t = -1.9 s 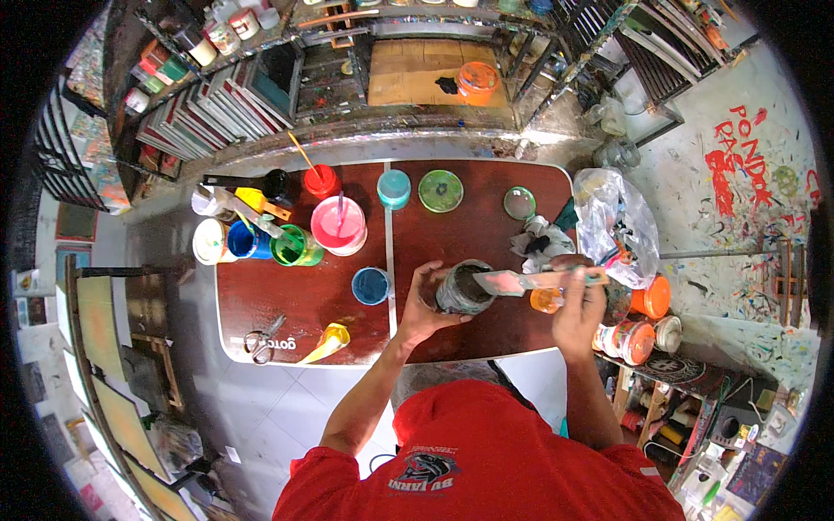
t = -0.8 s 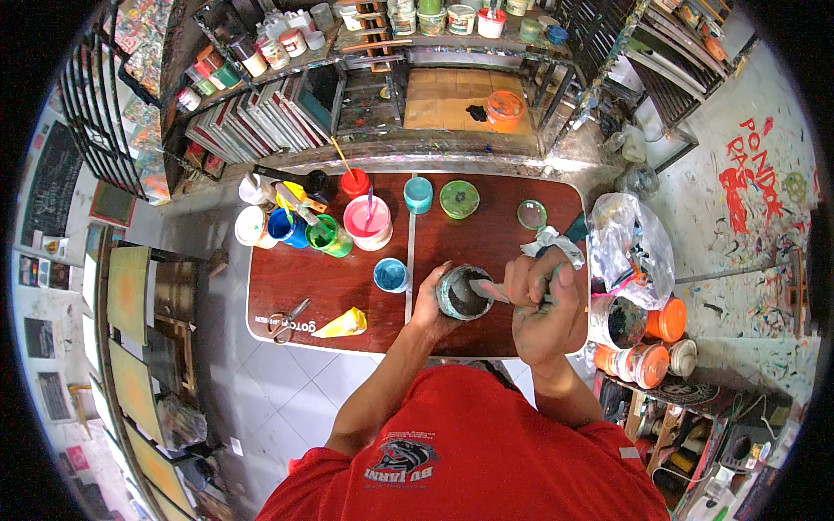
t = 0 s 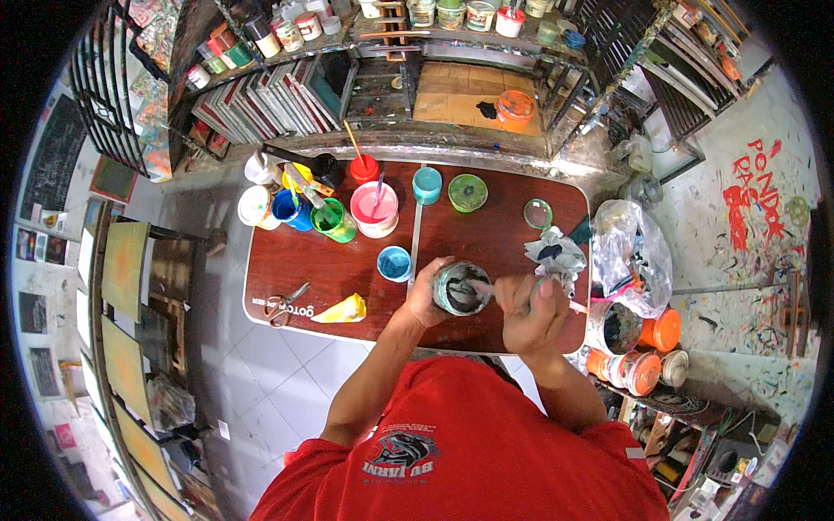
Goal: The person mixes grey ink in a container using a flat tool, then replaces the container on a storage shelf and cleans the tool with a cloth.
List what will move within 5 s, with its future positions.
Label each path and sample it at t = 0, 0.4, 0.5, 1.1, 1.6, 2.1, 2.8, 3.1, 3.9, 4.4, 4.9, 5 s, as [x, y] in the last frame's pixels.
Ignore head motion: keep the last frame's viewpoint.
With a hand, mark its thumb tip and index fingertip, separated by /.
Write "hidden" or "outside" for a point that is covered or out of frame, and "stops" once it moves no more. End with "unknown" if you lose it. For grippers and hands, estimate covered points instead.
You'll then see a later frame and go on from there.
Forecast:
flat paint-stained spatula: [494, 290] [485, 288] [475, 302] [475, 298] [485, 280] [502, 281] [483, 270] [482, 278] [490, 275] [473, 299] [496, 269] [492, 265]
left hand: [448, 256]/[472, 266] [449, 258]/[471, 268] [442, 253]/[463, 262] [441, 254]/[465, 259] [450, 259]/[472, 265] [446, 251]/[469, 259] [439, 253]/[462, 259] [439, 257]/[463, 263] [443, 251]/[465, 257] [457, 249]/[469, 264] [447, 246]/[464, 253] [444, 245]/[463, 252]
right hand: [529, 281]/[512, 310] [510, 283]/[496, 312] [492, 309]/[488, 333] [492, 304]/[484, 318] [505, 286]/[503, 294] [532, 267]/[522, 300] [514, 261]/[509, 300] [519, 263]/[506, 299] [513, 257]/[502, 283] [463, 353]/[494, 344] [546, 229]/[533, 258] [542, 221]/[524, 255]

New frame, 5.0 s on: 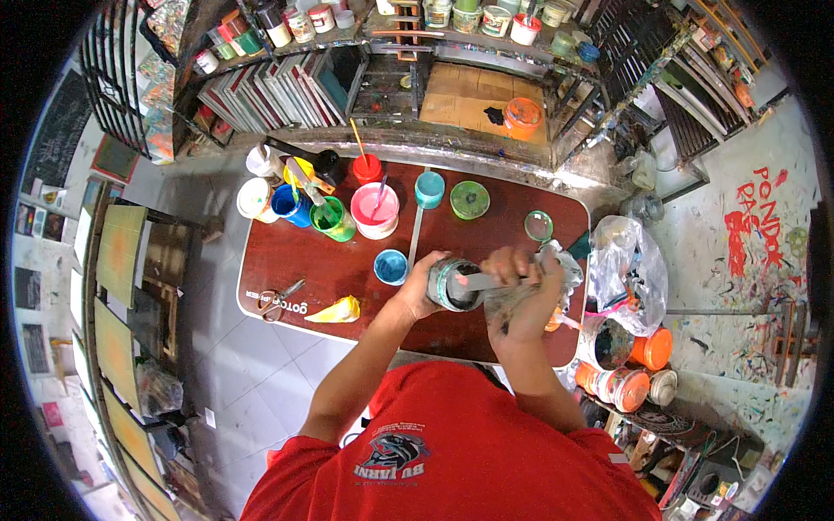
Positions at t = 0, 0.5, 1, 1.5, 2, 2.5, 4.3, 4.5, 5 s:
jar of grey ink: [455, 283] [432, 268] [446, 262] [455, 268] [455, 283] [448, 280] [453, 287] [452, 285] [458, 290]
flat paint-stained spatula: [493, 280] [489, 269] [486, 259] [499, 262] [478, 282] [474, 295] [474, 316] [471, 316] [472, 303]
left hand: [444, 252]/[463, 260] [442, 240]/[457, 254] [426, 232]/[443, 230] [439, 241]/[463, 244] [445, 251]/[467, 260] [436, 251]/[460, 259] [445, 258]/[465, 268] stops
right hand: [547, 240]/[526, 273] [435, 314]/[468, 311] [549, 224]/[527, 256] [544, 247]/[526, 276] [526, 267]/[502, 299] [493, 289]/[493, 315] [488, 330]/[484, 334] [492, 319]/[487, 330] [489, 313]/[490, 338]

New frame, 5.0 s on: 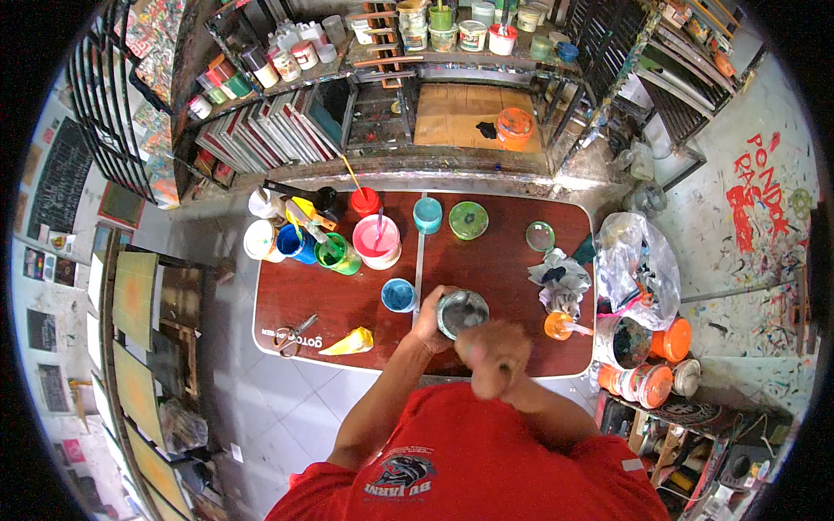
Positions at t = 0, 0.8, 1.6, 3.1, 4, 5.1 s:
flat paint-stained spatula: [467, 328] [475, 320] [490, 313] [470, 320] [459, 328] [471, 322]
right hand: [482, 337]/[489, 359] [496, 319]/[495, 345] [500, 323]/[507, 348] [492, 338]/[498, 353] [474, 355]/[488, 364] [508, 295]/[510, 334]

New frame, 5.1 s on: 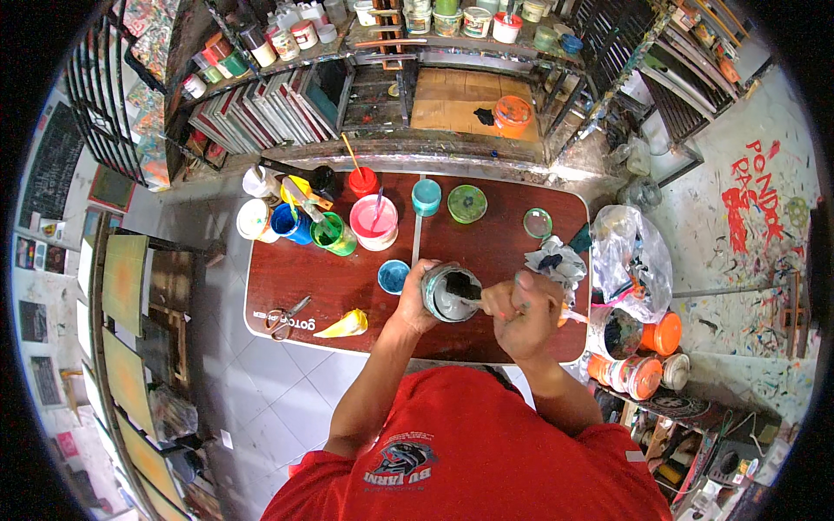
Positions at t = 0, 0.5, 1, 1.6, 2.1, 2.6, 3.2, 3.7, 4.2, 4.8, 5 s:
jar of grey ink: [451, 292] [447, 292] [451, 304] [465, 289] [433, 283] [435, 274] [450, 279] [448, 286] [443, 286] [448, 288] [451, 287]
flat paint-stained spatula: [481, 303] [475, 313] [469, 322] [496, 278] [487, 276] [480, 273] [473, 284] [474, 283] [460, 305] [469, 304] [460, 303]
left hand: [431, 260]/[458, 263] [433, 261]/[456, 263] [452, 265]/[469, 281] [445, 259]/[470, 267] [438, 250]/[457, 264] [410, 249]/[429, 245] [428, 252]/[452, 256] [427, 259]/[451, 261] [425, 258]/[454, 262] [434, 260]/[459, 262] [432, 260]/[456, 263]
right hand: [520, 277]/[519, 317] [463, 306]/[475, 317] [474, 362]/[507, 347] [560, 241]/[545, 275] [448, 308]/[472, 308] [540, 230]/[525, 259] [494, 270]/[494, 287] [478, 289]/[486, 273] [500, 291]/[489, 314] [504, 283]/[497, 302] [483, 304]/[495, 302]

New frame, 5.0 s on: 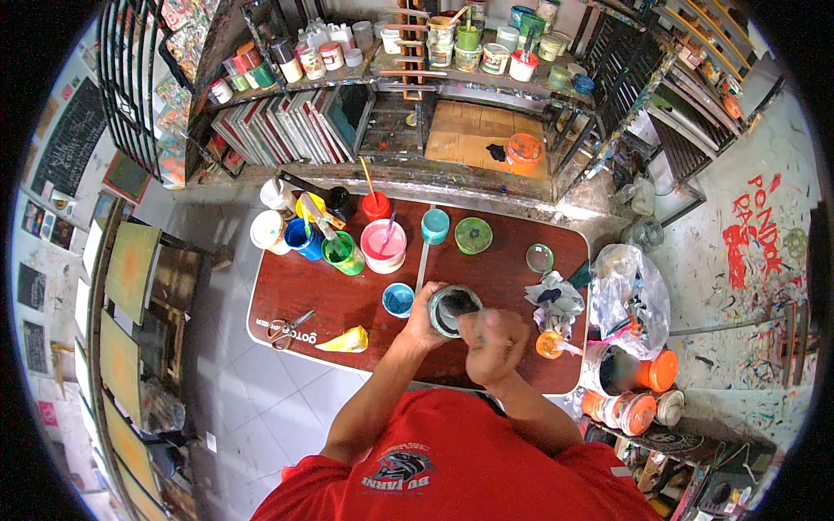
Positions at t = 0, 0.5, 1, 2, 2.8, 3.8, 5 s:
jar of grey ink: [453, 310] [458, 319] [457, 317] [456, 325] [455, 329] [460, 327] [463, 324]
flat paint-stained spatula: [461, 319] [485, 316] [493, 324] [472, 337] [499, 316] [473, 342] [507, 316]
left hand: [437, 283]/[460, 287] [447, 288]/[464, 298] [447, 289]/[467, 299] [443, 296]/[463, 306] [436, 295]/[461, 303] [445, 296]/[469, 304] [454, 288]/[472, 298]
right hand: [482, 322]/[493, 320] [501, 319]/[494, 339] [515, 326]/[521, 330] [497, 358]/[493, 369] [517, 345]/[512, 359] [495, 350]/[492, 369] [515, 330]/[517, 346]

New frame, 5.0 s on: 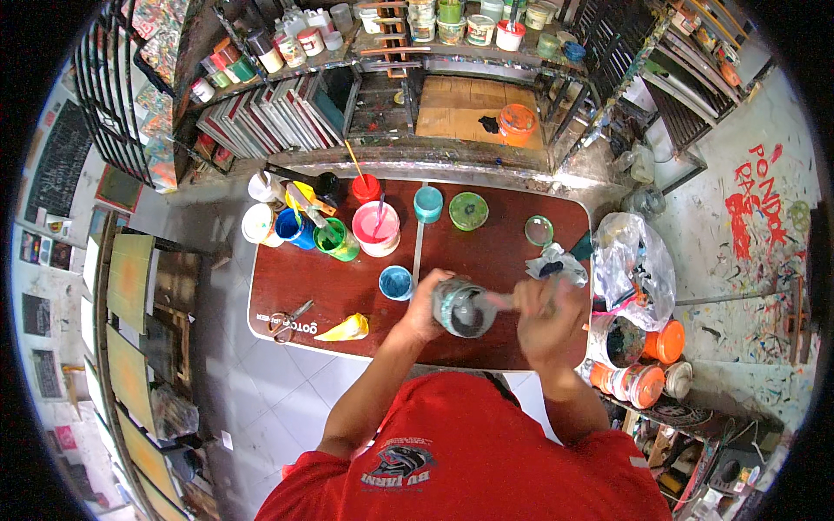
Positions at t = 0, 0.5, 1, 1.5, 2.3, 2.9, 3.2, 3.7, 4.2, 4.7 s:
jar of grey ink: [463, 307] [459, 291] [459, 303] [463, 317] [438, 301] [439, 301] [437, 301] [456, 312] [441, 301] [441, 300]
flat paint-stained spatula: [506, 301] [481, 322] [476, 318] [486, 306] [485, 309] [484, 307] [486, 308] [472, 322] [475, 322] [464, 290]
left hand: [451, 270]/[470, 280] [450, 262]/[470, 269] [442, 268]/[461, 277] [446, 277]/[464, 285] [426, 268]/[448, 275] [426, 269]/[451, 277] [421, 271]/[445, 276] [442, 279]/[467, 289] [424, 271]/[451, 276] [426, 272]/[453, 275]
right hand: [515, 315]/[517, 332] [507, 341]/[501, 361] [505, 347]/[501, 359] [517, 328]/[505, 349] [510, 339]/[499, 355] [503, 343]/[498, 355] [507, 344]/[506, 355] [490, 368]/[482, 369] [509, 357]/[512, 367] [483, 293]/[485, 315]

